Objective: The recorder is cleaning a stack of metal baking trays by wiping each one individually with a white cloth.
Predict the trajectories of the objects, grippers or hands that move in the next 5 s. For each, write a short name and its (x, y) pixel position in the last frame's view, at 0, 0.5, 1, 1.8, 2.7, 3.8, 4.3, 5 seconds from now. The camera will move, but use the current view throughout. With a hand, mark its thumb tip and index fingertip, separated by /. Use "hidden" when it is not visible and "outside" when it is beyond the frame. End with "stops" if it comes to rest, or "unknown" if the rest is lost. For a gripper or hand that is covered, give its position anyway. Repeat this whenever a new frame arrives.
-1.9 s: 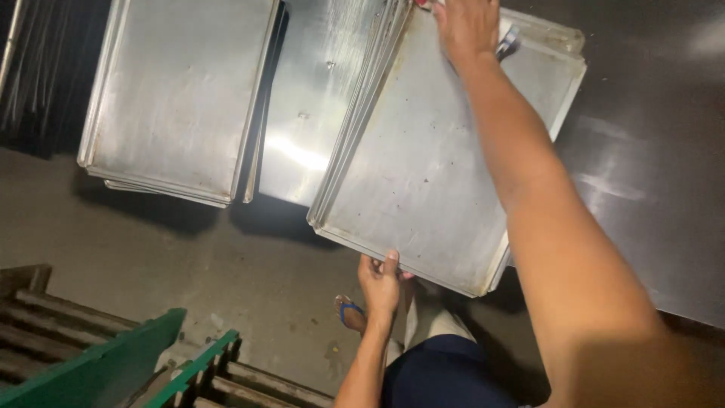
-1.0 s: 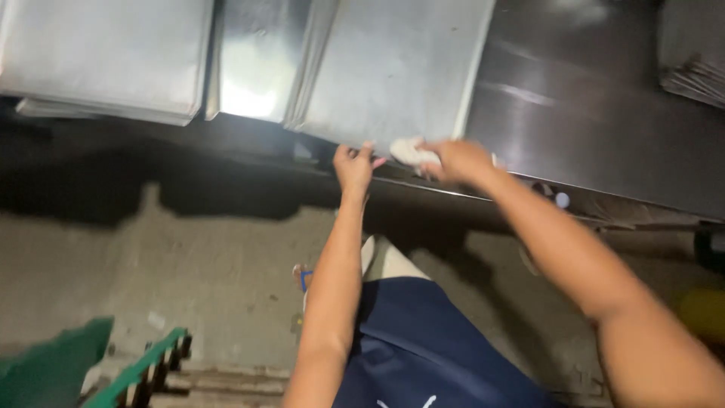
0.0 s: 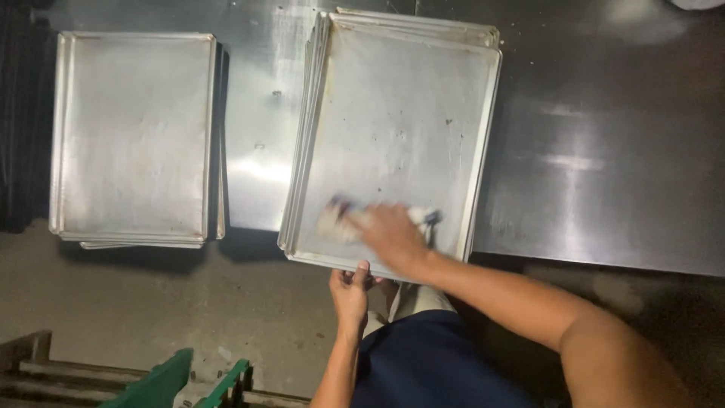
white cloth with red and blue print: (360, 222) (401, 5) (402, 230) (597, 343) (438, 58) (307, 39) (337, 171) (231, 168)
metal baking tray: (394, 153) (396, 143) (394, 171) (392, 180) (359, 185) (151, 181) (102, 156) (146, 161)
left hand: (363, 263)/(358, 257) (362, 258)/(360, 254) (374, 282)/(367, 284) (379, 307)/(379, 273) (344, 276)/(340, 252) (167, 294)/(163, 276) (120, 233)/(130, 208) (94, 152)/(73, 158)
right hand: (377, 217)/(357, 200) (392, 21)/outside (401, 234)/(401, 205) (542, 343)/(577, 315) (444, 74)/(425, 47) (308, 60)/(316, 16) (333, 161)/(345, 136) (230, 163)/(249, 150)

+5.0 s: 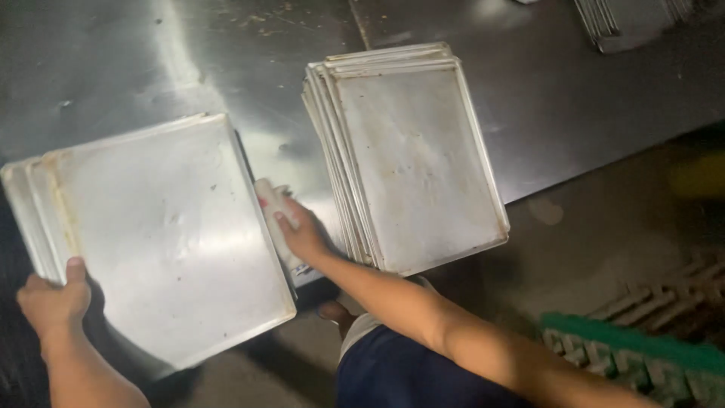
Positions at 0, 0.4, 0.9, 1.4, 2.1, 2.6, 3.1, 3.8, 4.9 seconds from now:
white cloth with red and blue print: (278, 218) (284, 202) (477, 183) (464, 198) (437, 200) (434, 39) (361, 70) (360, 144) (481, 93)
metal baking tray: (170, 244) (186, 225) (142, 243) stops
metal baking tray: (417, 168) (417, 168) (417, 168) (415, 165) (409, 157) (420, 155) (424, 157) (416, 145) (442, 164)
left hand: (80, 260)/(43, 279) (110, 244)/(94, 254) (297, 279)/(295, 281) (415, 263)/(422, 268) (424, 242)/(416, 241) (440, 254)/(424, 249) (432, 255)/(417, 256) (429, 234)/(412, 239) (435, 257)/(411, 257)
right hand: (278, 212)/(288, 194) (277, 208)/(286, 188) (470, 206)/(475, 176) (470, 213)/(463, 187) (449, 210)/(438, 194) (433, 70)/(426, 45) (369, 94)/(355, 78) (365, 163)/(350, 138) (475, 103)/(477, 91)

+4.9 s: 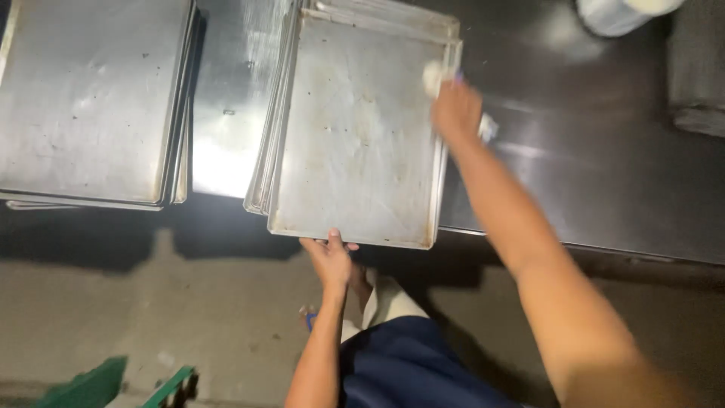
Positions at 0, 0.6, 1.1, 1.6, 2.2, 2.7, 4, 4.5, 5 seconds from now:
white cloth with red and blue print: (447, 91) (515, 178) (501, 228) (287, 254) (331, 160) (309, 48) (442, 226) (373, 181) (339, 215)
metal baking tray: (362, 134) (367, 152) (244, 111) (308, 191) (325, 202) (319, 208) (107, 111) (82, 120) (82, 120)
metal baking tray: hidden hidden (391, 69) (391, 69) (391, 69) (391, 69) (391, 69) (391, 69) (355, 130)
left hand: (332, 228)/(312, 220) (351, 255)/(374, 221) (251, 245)/(266, 251) (270, 279)/(277, 255) (300, 288)/(294, 264) (298, 295)/(296, 273) (91, 210)/(121, 179) (310, 264)/(316, 264) (329, 238)/(329, 239)
right hand: (439, 99)/(446, 88) (520, 173)/(528, 160) (469, 257)/(518, 230) (306, 273)/(280, 250) (336, 189)/(325, 161) (302, 76)/(292, 49) (436, 219)/(461, 192) (376, 202)/(375, 171) (354, 228)/(334, 204)

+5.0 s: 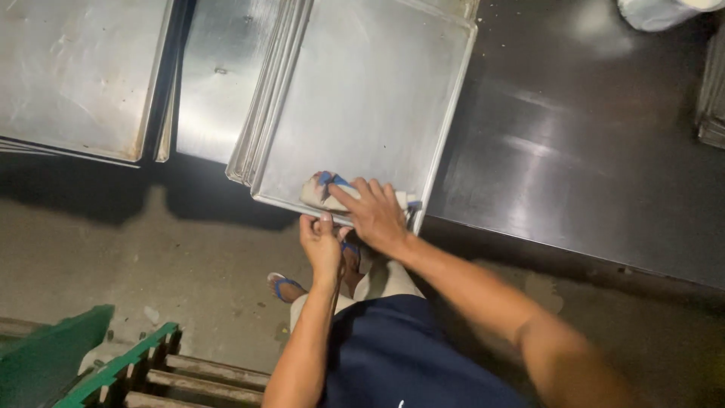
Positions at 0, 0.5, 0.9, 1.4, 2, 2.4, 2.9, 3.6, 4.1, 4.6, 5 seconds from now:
white cloth with red and blue print: (340, 195) (455, 1) (299, 161) outside (395, 232) (513, 312) (487, 255) (425, 40) (316, 42) (382, 122) (474, 202)
metal baking tray: (365, 108) (365, 109) (363, 112) (364, 117) (385, 111) (367, 136) (343, 102) (331, 151) (358, 178) (176, 160) (5, 37)
left hand: (327, 216)/(326, 217) (327, 217)/(327, 219) (323, 218)/(317, 215) (329, 213)/(286, 208) (353, 230)/(317, 199) (338, 250)/(342, 226) (322, 235)/(326, 192) (305, 246)/(298, 230) (335, 272)/(326, 241) (200, 291)/(192, 275) outside
right hand: (354, 210)/(335, 183) (440, 25)/outside (315, 166)/(289, 149) (335, 8)/outside (390, 247)/(388, 221) (501, 301)/(528, 286) (461, 269)/(501, 250) (409, 70)/(411, 39) (303, 65)/(298, 48) (390, 145)/(382, 99) (472, 191)/(480, 170)

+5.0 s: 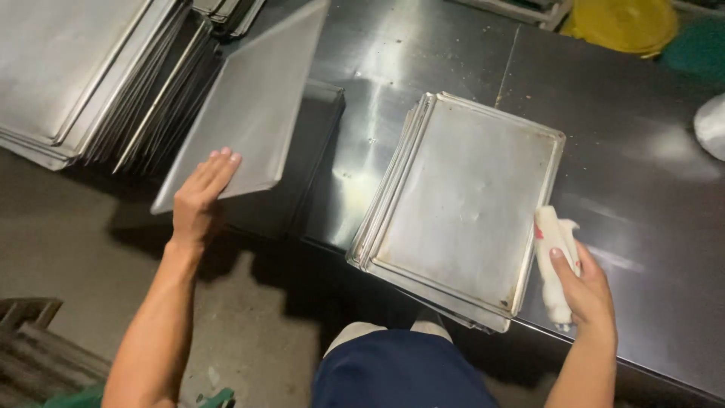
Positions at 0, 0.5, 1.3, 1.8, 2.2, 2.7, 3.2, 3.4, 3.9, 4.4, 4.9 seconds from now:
white cloth with red and blue print: (555, 261) (540, 279) (430, 246) (506, 141) (428, 205) (457, 90) (392, 222) (407, 266) (504, 331) (510, 203) (602, 164)
metal baking tray: (249, 113) (257, 143) (253, 126) stops
metal baking tray: (467, 202) (467, 202) (445, 189) (448, 190) (443, 192) (443, 186) (455, 178) (471, 186) (452, 194) (458, 187) (463, 186)
left hand: (217, 181)/(234, 156) (237, 218)/(260, 194) (408, 273)/(406, 271) (408, 271)/(405, 267) (404, 268)/(400, 261) (409, 263)/(367, 254) (420, 272)/(388, 256) (418, 275)/(410, 259) (414, 266)/(380, 251) (413, 270)/(379, 253) (404, 307)/(406, 272)
right hand: (554, 249)/(559, 236) (537, 267)/(550, 255) (426, 262)/(430, 238) (510, 159)/(501, 141) (434, 215)/(422, 200) (447, 89)/(442, 73) (389, 232)/(378, 209) (412, 289)/(401, 264) (497, 340)/(500, 314) (504, 214)/(509, 191) (607, 155)/(605, 146)

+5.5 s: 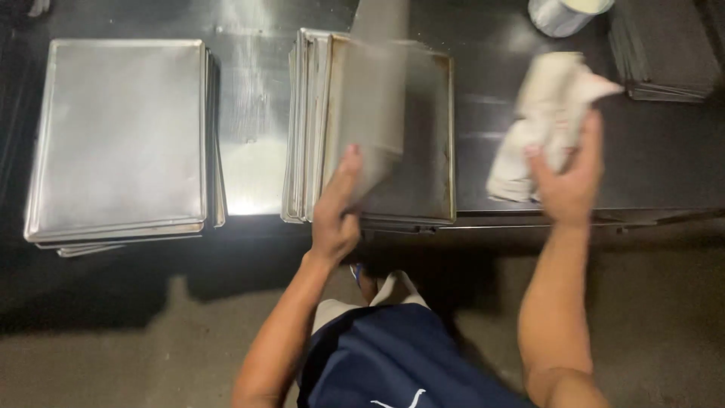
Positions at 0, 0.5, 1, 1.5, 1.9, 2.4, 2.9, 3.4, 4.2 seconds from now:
white cloth with red and blue print: (546, 122) (315, 205) (363, 86) (278, 85) (282, 113) (457, 99) (451, 158) (408, 122) (353, 188)
metal baking tray: (372, 102) (312, 153) (311, 168) (336, 160) (337, 165) (74, 165) (119, 139) (110, 127) (110, 127)
left hand: (353, 206)/(363, 168) (300, 235)/(308, 214) (315, 248)/(305, 234) (341, 236)/(326, 225) (327, 237)/(317, 225) (166, 276)/(165, 265) (119, 218)/(144, 185) (263, 225)/(264, 225) (336, 222)/(332, 226)
right hand: (519, 150)/(559, 112) (335, 221)/(304, 202) (369, 103)/(349, 87) (280, 102)/(255, 91) (291, 118)/(283, 104) (447, 102)/(455, 68) (442, 148)/(458, 124) (410, 144)/(417, 111) (361, 203)/(337, 173)

